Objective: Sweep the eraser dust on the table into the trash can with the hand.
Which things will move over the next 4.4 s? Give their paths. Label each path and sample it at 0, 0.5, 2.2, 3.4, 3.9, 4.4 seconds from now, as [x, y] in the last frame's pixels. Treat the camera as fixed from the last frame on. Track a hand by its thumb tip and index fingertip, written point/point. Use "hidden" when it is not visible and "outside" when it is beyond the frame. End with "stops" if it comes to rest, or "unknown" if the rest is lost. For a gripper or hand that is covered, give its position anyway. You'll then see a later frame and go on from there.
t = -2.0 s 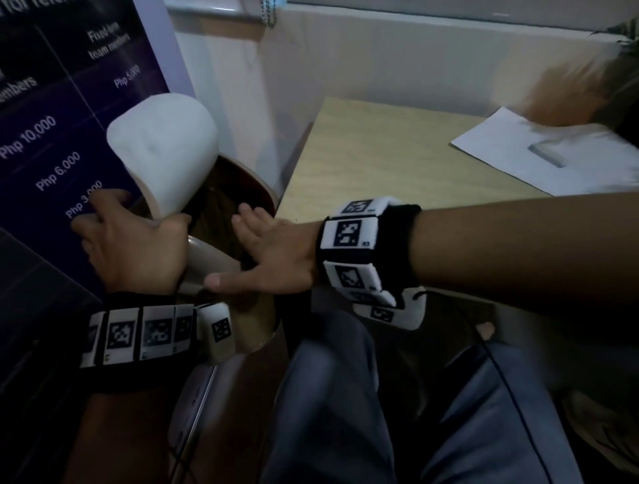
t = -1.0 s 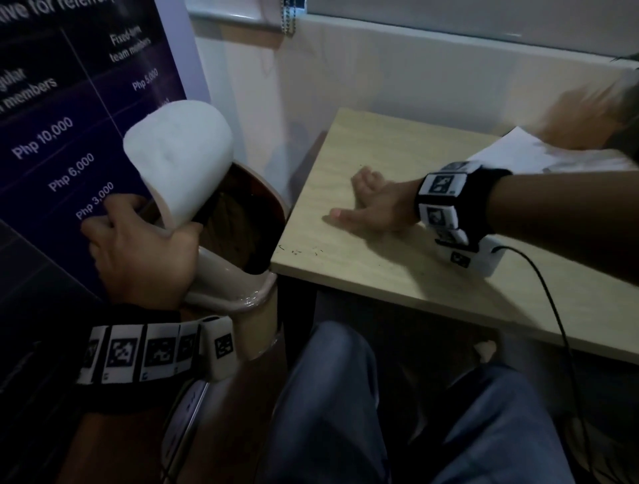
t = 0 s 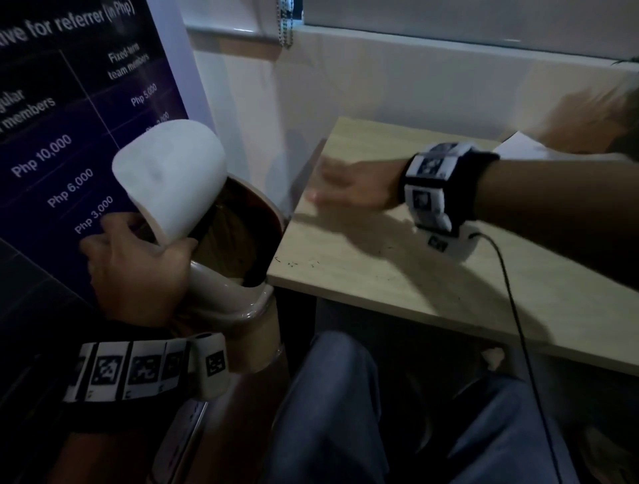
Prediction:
left hand: [191, 240]/[138, 222] [193, 228]/[138, 209] [168, 232]/[135, 224] [189, 244]/[136, 227] [191, 233]/[145, 226] [180, 237]/[140, 230]
right hand: [309, 195]/[317, 164] [246, 260]/[267, 214] [279, 262]/[334, 211] unknown

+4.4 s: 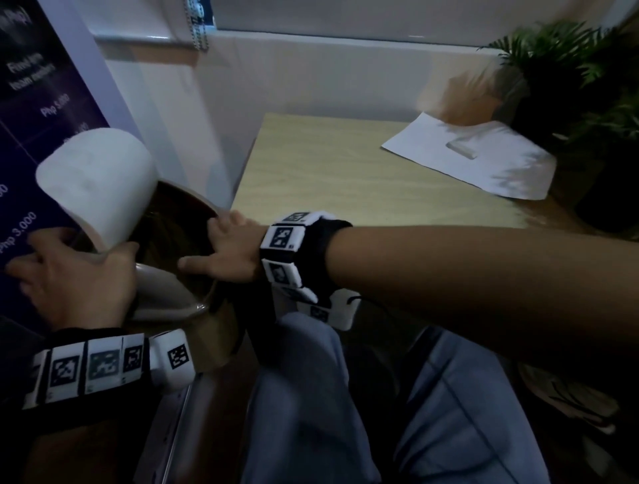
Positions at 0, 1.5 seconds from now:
left hand: [120, 247]/[74, 247] [134, 240]/[76, 230]
right hand: [182, 261]/[217, 221] [202, 267]/[204, 241]

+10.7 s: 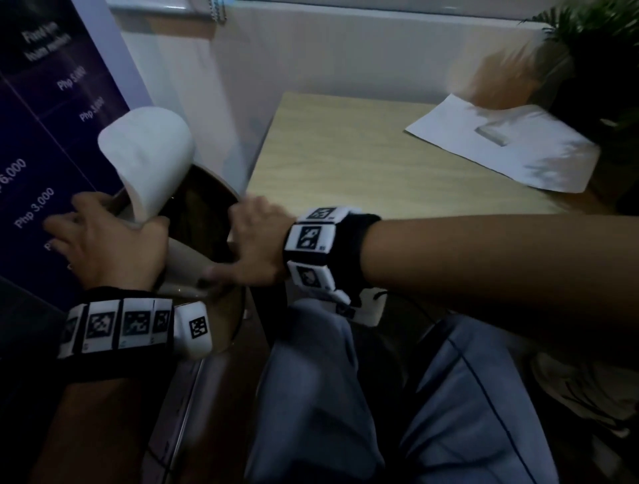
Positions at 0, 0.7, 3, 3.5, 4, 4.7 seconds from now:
small beige trash can with white swing lid: [176, 230] [179, 239] hidden hidden [224, 359] [229, 358]
right hand: [206, 272]/[239, 220] [311, 214]/[326, 191] unknown

